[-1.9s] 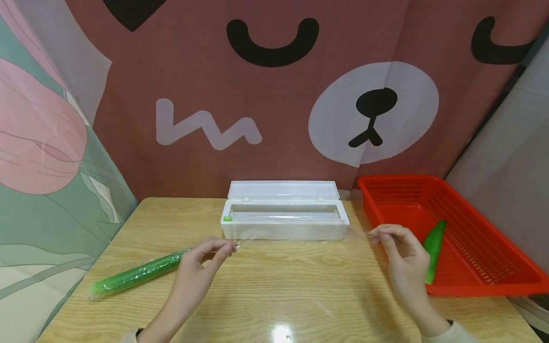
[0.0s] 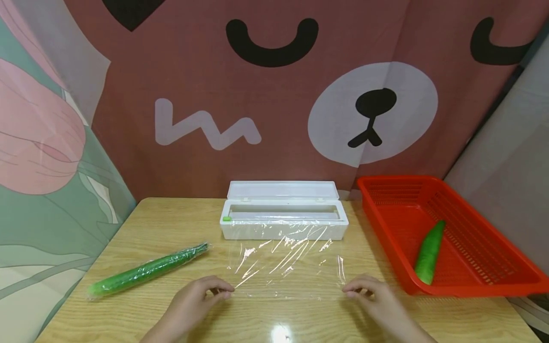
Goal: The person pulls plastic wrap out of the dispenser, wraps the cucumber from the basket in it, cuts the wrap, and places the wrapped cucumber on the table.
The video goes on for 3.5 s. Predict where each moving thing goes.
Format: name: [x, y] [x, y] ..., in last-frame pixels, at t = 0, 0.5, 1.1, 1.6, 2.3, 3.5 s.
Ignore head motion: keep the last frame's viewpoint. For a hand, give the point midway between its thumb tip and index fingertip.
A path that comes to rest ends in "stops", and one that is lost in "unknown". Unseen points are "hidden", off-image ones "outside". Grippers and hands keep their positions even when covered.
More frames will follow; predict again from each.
left hand: [234, 295] [235, 299] [236, 303] [235, 292] [237, 274] [233, 270]
right hand: [347, 293] [343, 298] [344, 301] [349, 300] [362, 265] [400, 190]

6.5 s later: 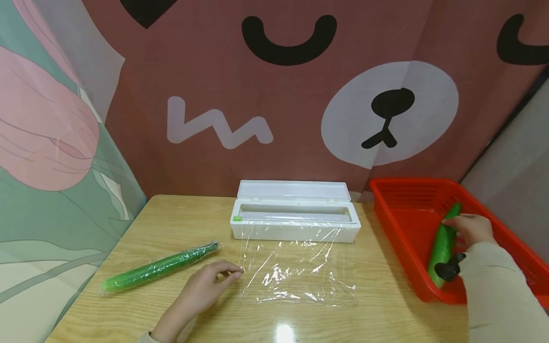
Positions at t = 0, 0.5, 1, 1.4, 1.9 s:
green cucumber: hidden [444, 226] [439, 205] [429, 193] hidden

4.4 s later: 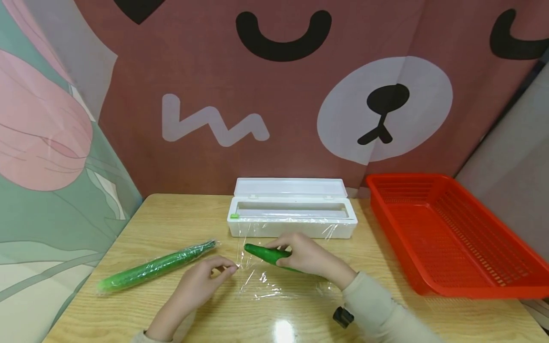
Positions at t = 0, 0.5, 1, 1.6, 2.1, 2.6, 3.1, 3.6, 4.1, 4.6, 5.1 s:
left hand: [239, 270] [239, 270] [240, 272] [244, 276] [247, 287] [245, 294] [241, 301] [242, 304] [241, 303] [240, 294] [241, 275]
right hand: [272, 257] [270, 263] [269, 267] [273, 267] [295, 269] [325, 277] [346, 289] [351, 298] [353, 297] [356, 285] [355, 270]

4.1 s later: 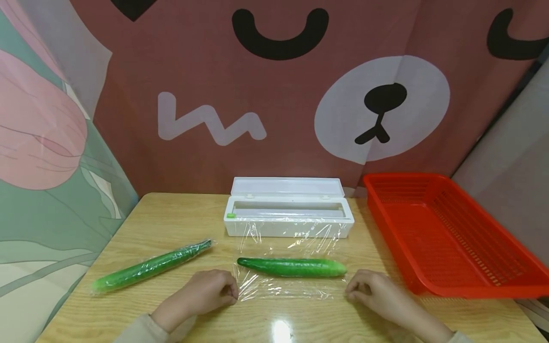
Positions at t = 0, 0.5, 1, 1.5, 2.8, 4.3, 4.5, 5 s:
clear plastic wrap sheet: [291, 261] [291, 257] [290, 252] stops
left hand: [237, 303] [236, 294] [237, 274] [239, 262] [245, 259] [245, 261] stops
right hand: [349, 297] [352, 285] [351, 270] [351, 264] [348, 264] [339, 256] stops

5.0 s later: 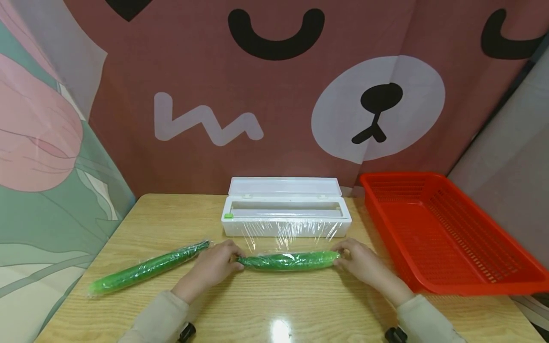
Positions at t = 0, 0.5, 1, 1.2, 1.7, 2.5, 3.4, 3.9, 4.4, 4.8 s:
green cucumber: [288, 261] [288, 258] [288, 258] [288, 258] [290, 255] [289, 249] [286, 243] [287, 244] [285, 248] [285, 251]
left hand: [246, 264] [247, 260] [250, 260] [253, 262] [253, 258] [252, 254] [252, 248] [249, 247] [242, 232] [233, 220]
right hand: [335, 257] [332, 252] [328, 253] [327, 255] [329, 252] [329, 245] [328, 242] [329, 242] [331, 239] [332, 238]

